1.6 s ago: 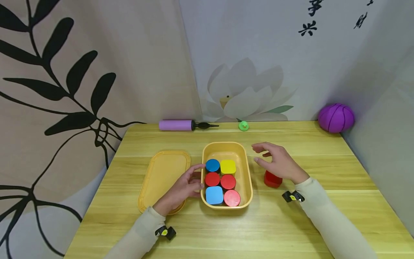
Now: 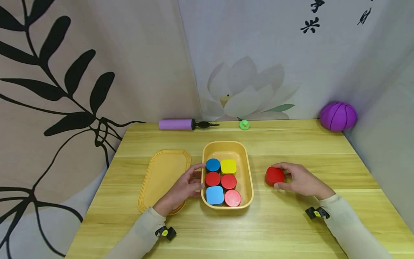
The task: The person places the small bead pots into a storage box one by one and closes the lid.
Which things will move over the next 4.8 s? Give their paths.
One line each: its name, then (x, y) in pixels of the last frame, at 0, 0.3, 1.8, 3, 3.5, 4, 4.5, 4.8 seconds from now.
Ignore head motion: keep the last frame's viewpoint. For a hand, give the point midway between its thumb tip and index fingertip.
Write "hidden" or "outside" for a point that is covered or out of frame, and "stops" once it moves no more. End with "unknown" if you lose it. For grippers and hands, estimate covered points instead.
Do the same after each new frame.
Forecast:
red square bead pot: (275, 176) (274, 173) (227, 149) (218, 154) stops
left hand: (201, 175) (201, 175) (201, 175) (201, 175) (200, 174) (170, 172) (139, 174) (135, 179)
right hand: (269, 177) (267, 172) (223, 147) (219, 152) (215, 159) (189, 168) (165, 181) (166, 185)

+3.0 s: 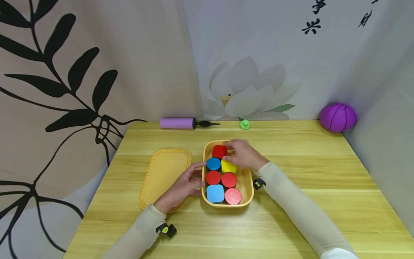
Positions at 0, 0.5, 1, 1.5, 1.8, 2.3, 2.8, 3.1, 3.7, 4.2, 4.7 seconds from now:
yellow storage box lid: (165, 178) (165, 178) (165, 178) (165, 178) (165, 178) (166, 179) (161, 172) (166, 166) (191, 168) (214, 147) (220, 128)
left hand: (202, 173) (201, 172) (171, 170) (140, 172) (136, 176) (140, 181) (133, 180) (137, 178) (159, 174) (186, 162) (196, 136)
right hand: (219, 151) (216, 157) (190, 165) (166, 178) (167, 183) (174, 179) (175, 172) (184, 166) (213, 145) (235, 121) (245, 125)

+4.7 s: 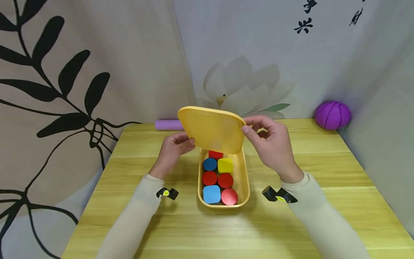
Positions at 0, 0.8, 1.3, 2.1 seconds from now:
yellow storage box lid: (213, 129) (220, 151) (221, 157) (223, 172)
left hand: (191, 138) (190, 139) (192, 140) (198, 149)
right hand: (239, 126) (244, 163) (246, 166) (242, 184)

